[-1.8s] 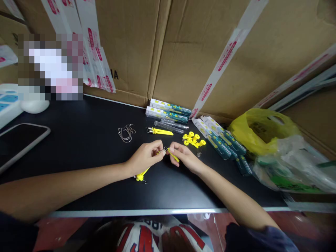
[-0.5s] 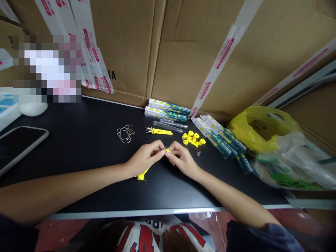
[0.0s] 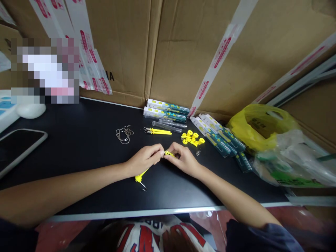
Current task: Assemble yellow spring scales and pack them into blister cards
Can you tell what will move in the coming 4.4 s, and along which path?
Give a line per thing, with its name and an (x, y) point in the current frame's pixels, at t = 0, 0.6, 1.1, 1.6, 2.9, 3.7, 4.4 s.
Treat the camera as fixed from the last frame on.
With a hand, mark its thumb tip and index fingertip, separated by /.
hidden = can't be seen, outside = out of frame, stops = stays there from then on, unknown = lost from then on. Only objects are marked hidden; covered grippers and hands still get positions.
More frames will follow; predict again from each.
yellow scale rod with hook and spring: (144, 172) (143, 171) (148, 167) (148, 167) (148, 167) (153, 164) (175, 144)
short yellow adjuster stem: (169, 153) (171, 153) (170, 148) (169, 147) (170, 144) (175, 140) (196, 122)
clear plastic scale tube: (167, 127) (167, 127) (167, 127) (166, 126) (181, 134) (182, 133) (201, 118)
left hand: (165, 152)/(161, 160) (166, 154)/(164, 162) (166, 149)/(164, 155) (166, 148)/(164, 154) (166, 153)/(159, 146) (166, 152)/(159, 144) (167, 156)/(166, 151)
right hand: (163, 157)/(170, 157) (169, 154)/(168, 155) (179, 138)/(176, 132) (176, 131)/(177, 130) (170, 144)/(172, 142) (171, 146)/(171, 142) (190, 129)/(191, 126)

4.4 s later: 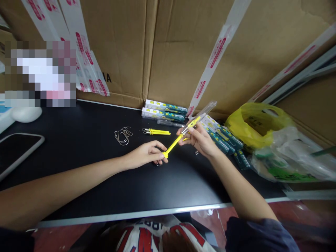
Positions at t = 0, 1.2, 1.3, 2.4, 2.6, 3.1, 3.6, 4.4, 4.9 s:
yellow scale rod with hook and spring: (174, 144) (172, 143) (171, 143) (171, 145) (171, 145) (170, 144) (166, 144) (155, 129) (155, 132)
short yellow adjuster stem: (194, 122) (195, 121) (194, 121) (196, 126) (196, 127) (197, 130) (198, 139) (180, 119) (182, 129)
clear plastic scale tube: (199, 118) (187, 128) (186, 128) (181, 138) (181, 138) (180, 138) (179, 142) (164, 125) (165, 131)
left hand: (166, 156)/(165, 151) (163, 154)/(161, 156) (163, 154)/(161, 157) (162, 154)/(159, 158) (161, 155)/(159, 159) (163, 150)/(158, 154) (159, 147)/(160, 144) (147, 130)/(148, 137) (147, 130)/(146, 138)
right hand: (188, 128)/(189, 126) (178, 138)/(178, 134) (175, 141)/(175, 136) (169, 146)/(170, 144) (168, 146)/(169, 144) (169, 143)/(170, 142) (166, 146)/(167, 144) (189, 137)/(187, 135) (201, 154)/(196, 151)

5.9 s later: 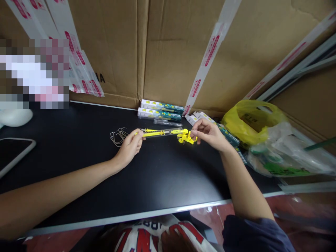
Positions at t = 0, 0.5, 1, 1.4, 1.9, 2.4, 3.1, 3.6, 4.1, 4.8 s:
small clear ring: (193, 134) (190, 133) (186, 132) (184, 135) (185, 133) hidden hidden hidden hidden hidden
yellow tube end cap: hidden hidden hidden hidden hidden (196, 138) (197, 130) (194, 130) (190, 131) (186, 131)
right hand: (192, 133)/(194, 130) (188, 134)/(190, 132) (185, 134)/(187, 132) (182, 138)/(186, 135) (184, 136)/(187, 134) (196, 135)/(197, 132) (199, 132)/(200, 128) (197, 133)/(196, 127) (192, 134)/(192, 128) (189, 135)/(189, 128)

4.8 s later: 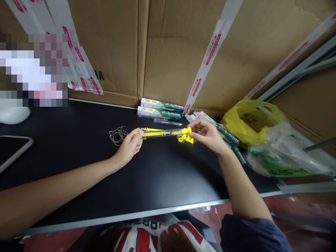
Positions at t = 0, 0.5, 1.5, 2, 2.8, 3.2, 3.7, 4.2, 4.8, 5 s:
yellow tube end cap: (186, 131) (186, 131) (183, 135) (183, 130) (182, 131) stops
right hand: (189, 134)/(189, 128) (189, 133)/(189, 129) (185, 129)/(185, 138) (186, 132)/(185, 128) (185, 131)/(186, 131) (185, 130)/(186, 132) (183, 132)/(185, 133) (185, 130)/(184, 134) (181, 137)/(181, 131) (182, 136)/(182, 131)

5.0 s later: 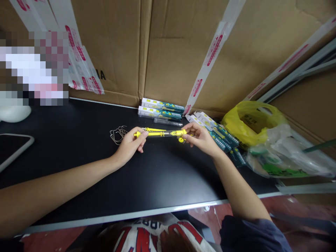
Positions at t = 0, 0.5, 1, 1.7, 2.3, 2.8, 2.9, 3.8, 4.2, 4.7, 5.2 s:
yellow adjusting nut: hidden hidden hidden (192, 141) (193, 141) (190, 129) stops
right hand: (183, 136)/(183, 131) (183, 135)/(184, 131) (183, 136)/(184, 132) (194, 132)/(193, 130) (194, 141)/(195, 141) (192, 130)/(192, 128) (189, 131)/(189, 129) (190, 131)/(191, 129) (189, 131)/(190, 130) stops

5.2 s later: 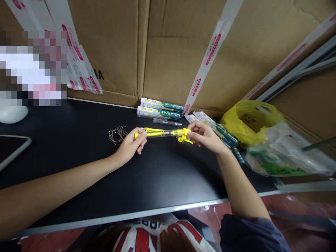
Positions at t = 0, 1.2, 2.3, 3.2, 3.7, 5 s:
right hand: (187, 133)/(188, 132) (188, 129)/(188, 136) (187, 133)/(189, 137) (189, 128)/(186, 138) (187, 131)/(188, 138) (187, 132)/(188, 135)

